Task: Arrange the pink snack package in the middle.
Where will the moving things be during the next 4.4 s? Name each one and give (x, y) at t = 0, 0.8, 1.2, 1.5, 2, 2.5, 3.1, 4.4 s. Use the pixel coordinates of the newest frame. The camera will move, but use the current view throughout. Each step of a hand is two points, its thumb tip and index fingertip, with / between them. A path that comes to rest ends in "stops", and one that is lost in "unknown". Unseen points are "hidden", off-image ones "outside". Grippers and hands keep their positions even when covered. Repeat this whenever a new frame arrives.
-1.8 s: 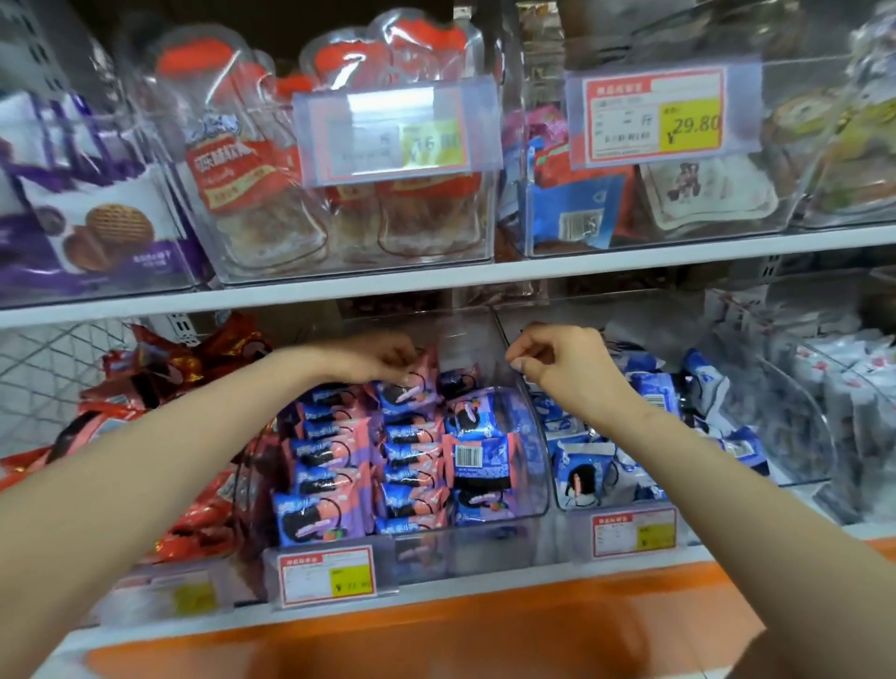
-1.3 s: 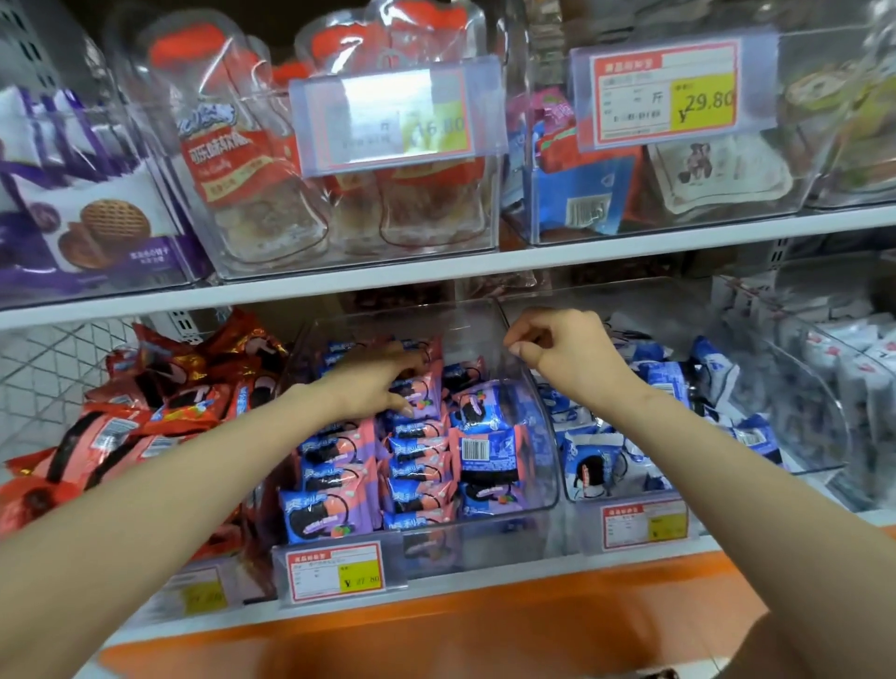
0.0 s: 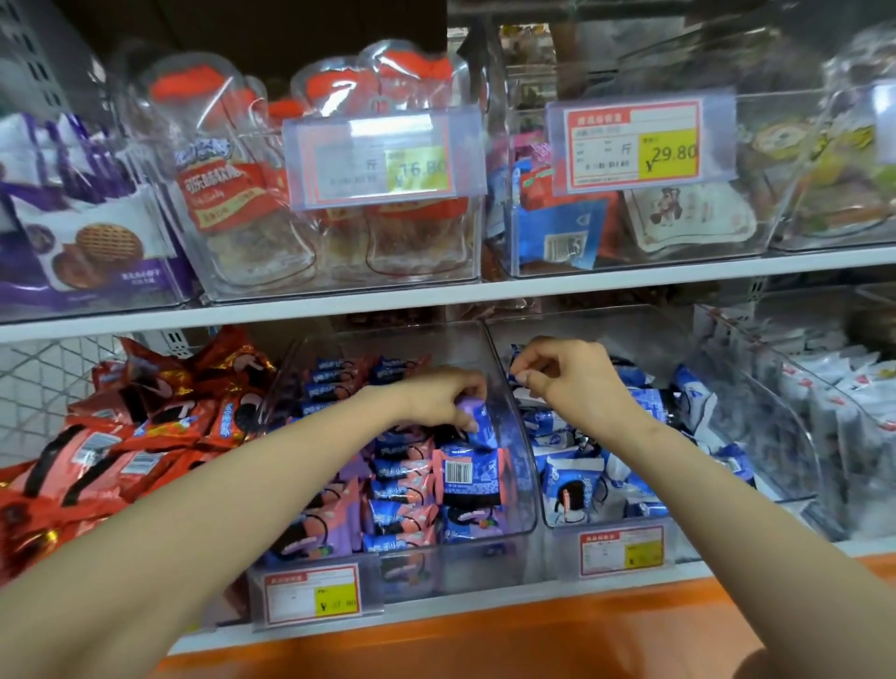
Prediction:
pink and blue cookie packet: (476, 421) (399, 443) (403, 435) (397, 440) (386, 450) (371, 463) stops
pink and blue cookie packet: (470, 477) (470, 477) (470, 477) (470, 477) (453, 419) (444, 399) (423, 396) (393, 444)
left hand: (476, 426)/(477, 398) (399, 458)/(399, 410) (404, 438)/(406, 397) (447, 452)/(446, 396) (438, 433)/(446, 398) (405, 395)/(396, 377) (330, 397)/(325, 392) (380, 450)/(376, 411)
right hand: (521, 372)/(514, 374) (516, 368)/(507, 369) (516, 368)/(507, 369) (511, 369)/(501, 371) (480, 359)/(485, 387) (458, 408)/(455, 369) (419, 394)/(423, 372) (399, 465)/(425, 429)

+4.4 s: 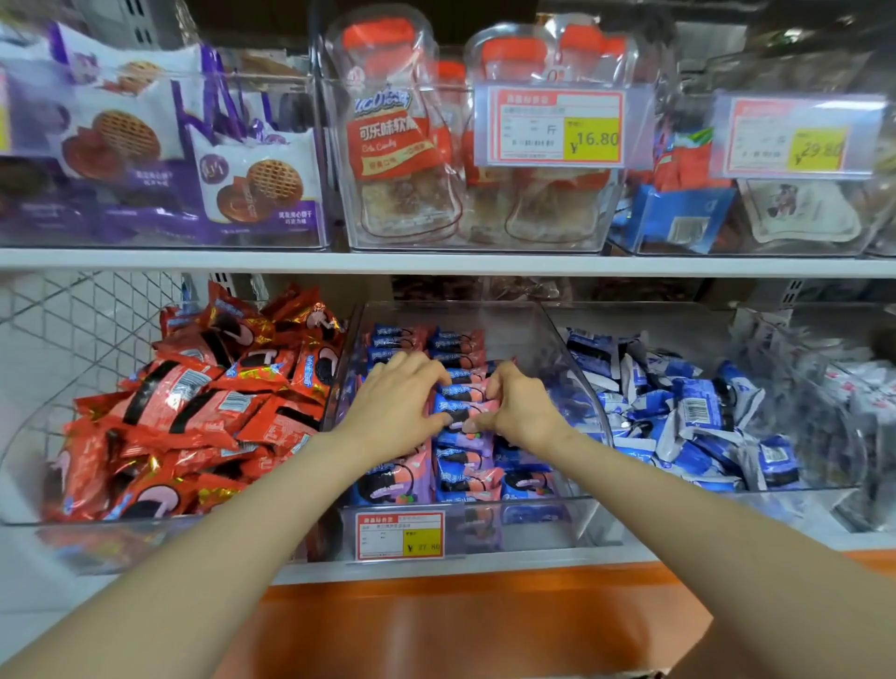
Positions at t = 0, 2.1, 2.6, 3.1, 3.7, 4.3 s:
pink and blue cookie packet: (463, 407) (463, 428) stops
pink and blue cookie packet: hidden (519, 377) (507, 356) (505, 365) (520, 364) (465, 390)
right hand: (464, 428)/(492, 396) (528, 373)/(526, 359) (539, 370)/(542, 369) (525, 345)/(529, 334) (537, 368)/(538, 350) (525, 360)/(526, 346)

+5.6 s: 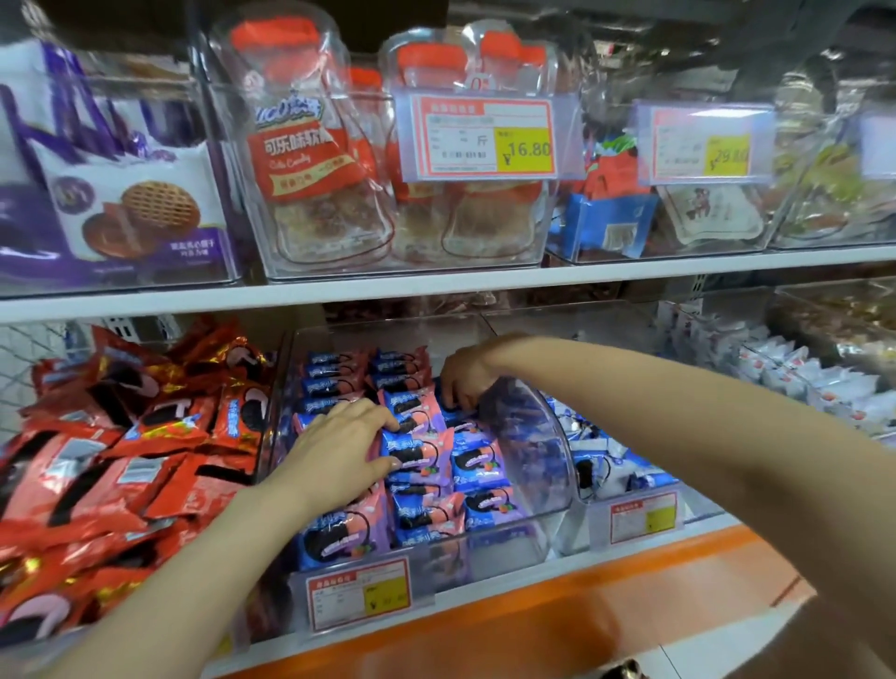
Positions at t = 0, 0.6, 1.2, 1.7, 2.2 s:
right hand: (472, 398)/(455, 399) (466, 435)/(450, 410) (466, 424)/(455, 397) (464, 416)/(451, 380) (470, 463)/(472, 442)

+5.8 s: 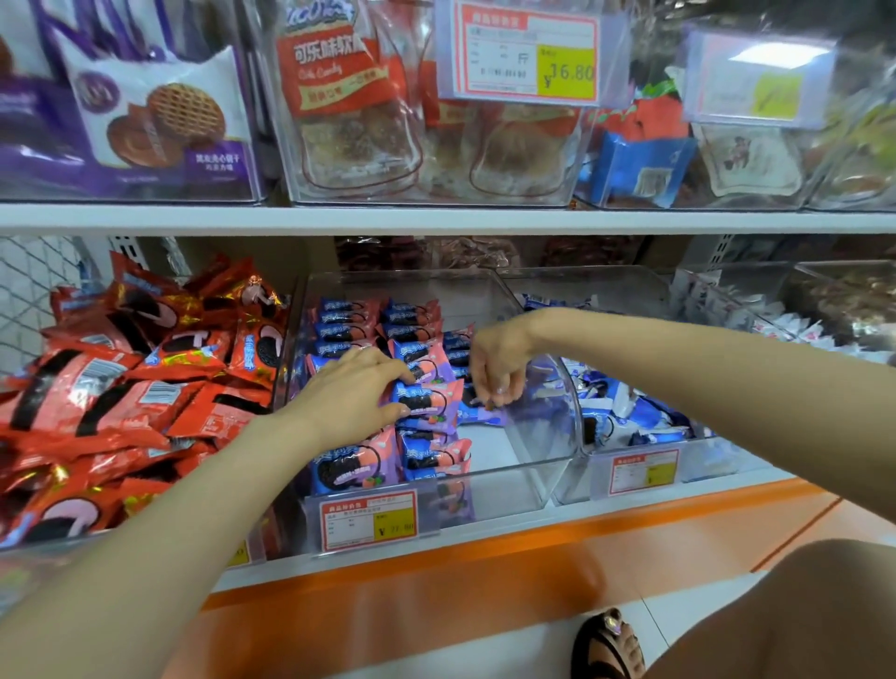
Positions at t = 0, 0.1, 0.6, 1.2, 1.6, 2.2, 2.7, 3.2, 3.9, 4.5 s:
pink and blue cookie packet: hidden (478, 399) (475, 376) (475, 415) (478, 435) (478, 435) (478, 435) (478, 435) (478, 435) hidden
pink and blue cookie packet: hidden hidden hidden hidden hidden (474, 369) (471, 393) (483, 410) (483, 410) hidden
pink and blue cookie packet: hidden hidden hidden hidden hidden hidden hidden hidden (487, 378) (478, 412)
left hand: (412, 400)/(419, 368) (412, 401)/(410, 361) (412, 402)/(402, 359) (413, 403)/(404, 361) (414, 403)/(401, 356) (412, 396)/(398, 338) (412, 398)/(398, 342) (389, 387)/(386, 337) (384, 393)/(384, 353) (391, 389)/(389, 347)
right hand: (498, 386)/(486, 393) (474, 350)/(461, 354) (477, 389)/(476, 363) (477, 421)/(474, 391) (478, 405)/(476, 369) (475, 377)/(469, 344) (493, 433)/(477, 400) (443, 365)/(448, 340) (494, 384)/(482, 361) (494, 438)/(480, 413)

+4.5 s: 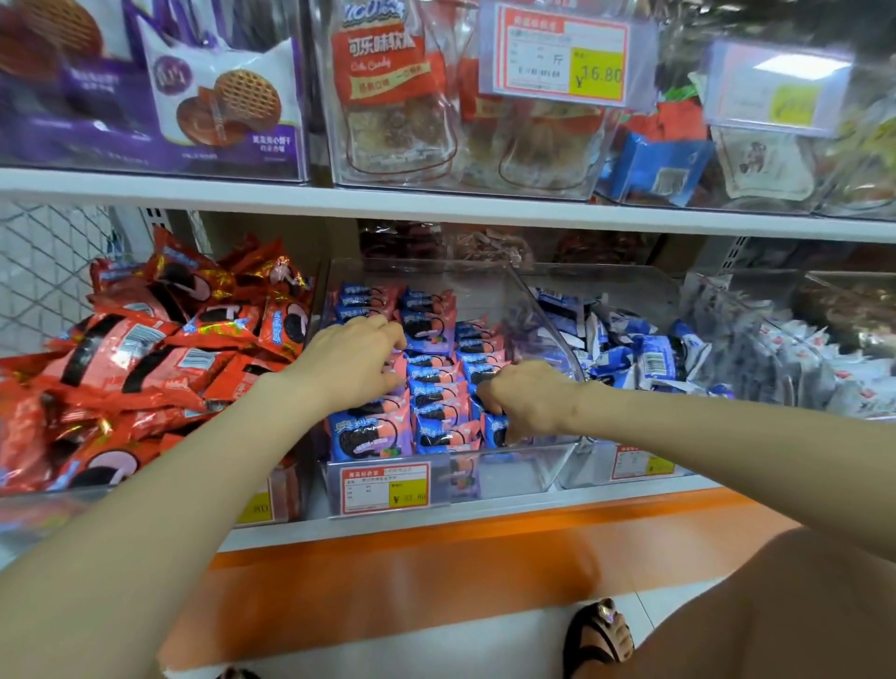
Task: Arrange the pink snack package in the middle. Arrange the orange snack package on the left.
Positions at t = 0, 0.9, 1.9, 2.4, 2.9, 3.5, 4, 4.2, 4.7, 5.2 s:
pink and blue cookie packet: hidden (422, 320) (510, 451) (515, 460) (519, 469) (519, 469) (519, 469) (519, 469) hidden hidden
left hand: (409, 369)/(408, 330) (400, 377)/(397, 344) (472, 417)/(467, 397) unknown
right hand: (503, 423)/(491, 399) (418, 335)/(428, 315) (508, 439)/(494, 428) unknown

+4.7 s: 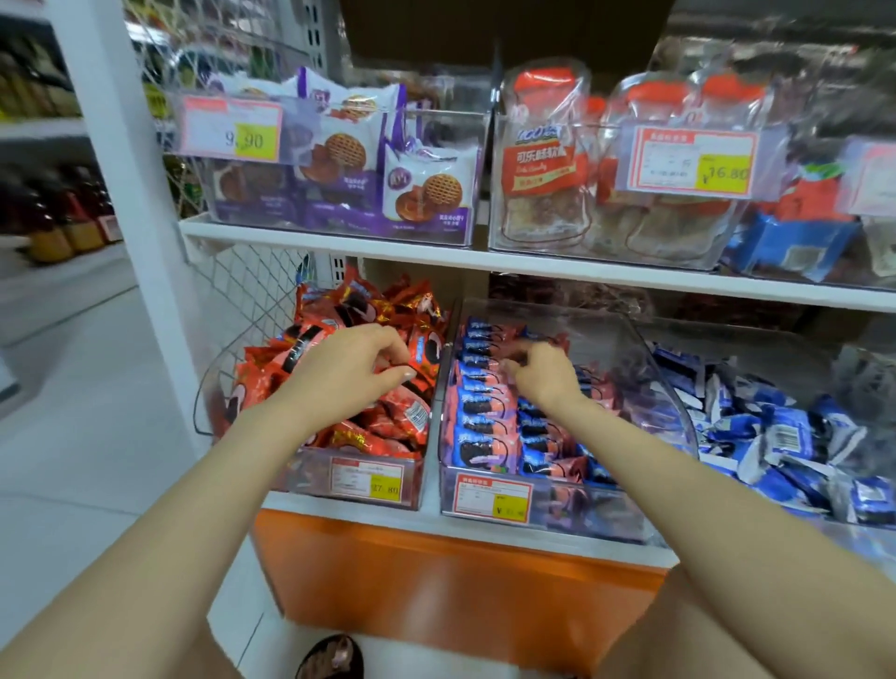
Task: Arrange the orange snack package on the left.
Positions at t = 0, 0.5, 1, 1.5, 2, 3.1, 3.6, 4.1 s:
orange snack packet: hidden hidden hidden hidden hidden hidden (299, 364) (268, 349)
left hand: (410, 367)/(410, 361) (322, 354)/(324, 346) (332, 390)/(328, 339) (375, 381)/(352, 324) (308, 386)/(285, 343) (326, 332)/(307, 312) (314, 374)/(283, 340) (253, 332)/(255, 327)
right hand: (501, 359)/(499, 356) (410, 350)/(400, 335) (356, 383)/(347, 341) (370, 346)/(374, 293) (335, 408)/(327, 352) (413, 299)/(417, 267) (396, 322)/(395, 295) (384, 327)/(378, 299)

